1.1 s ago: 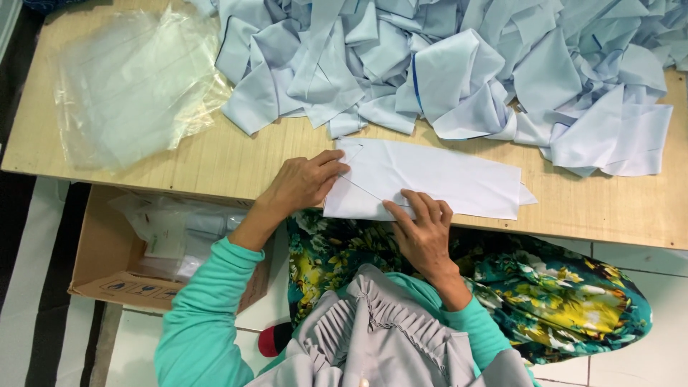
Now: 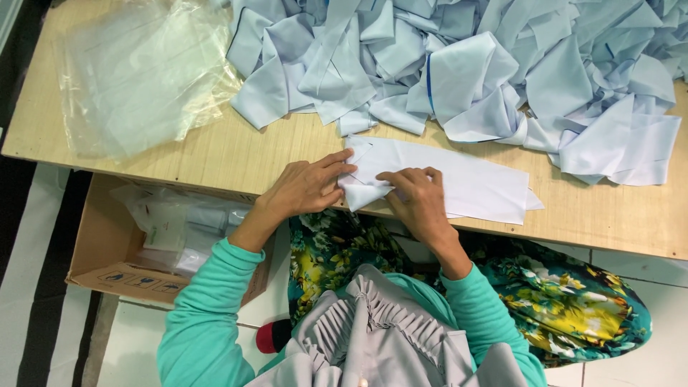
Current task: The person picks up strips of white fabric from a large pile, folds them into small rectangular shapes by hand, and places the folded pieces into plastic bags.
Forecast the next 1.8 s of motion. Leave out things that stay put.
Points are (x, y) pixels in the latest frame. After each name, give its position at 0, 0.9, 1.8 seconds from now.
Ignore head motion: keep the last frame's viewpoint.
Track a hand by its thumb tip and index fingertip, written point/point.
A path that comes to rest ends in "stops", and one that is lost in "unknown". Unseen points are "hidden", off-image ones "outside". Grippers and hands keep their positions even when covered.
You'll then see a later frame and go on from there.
left hand: (341, 192)/(352, 172) (345, 178)/(345, 171) (346, 157)/(342, 145)
right hand: (387, 188)/(381, 177) (366, 157)/(383, 167) (364, 157)/(362, 152)

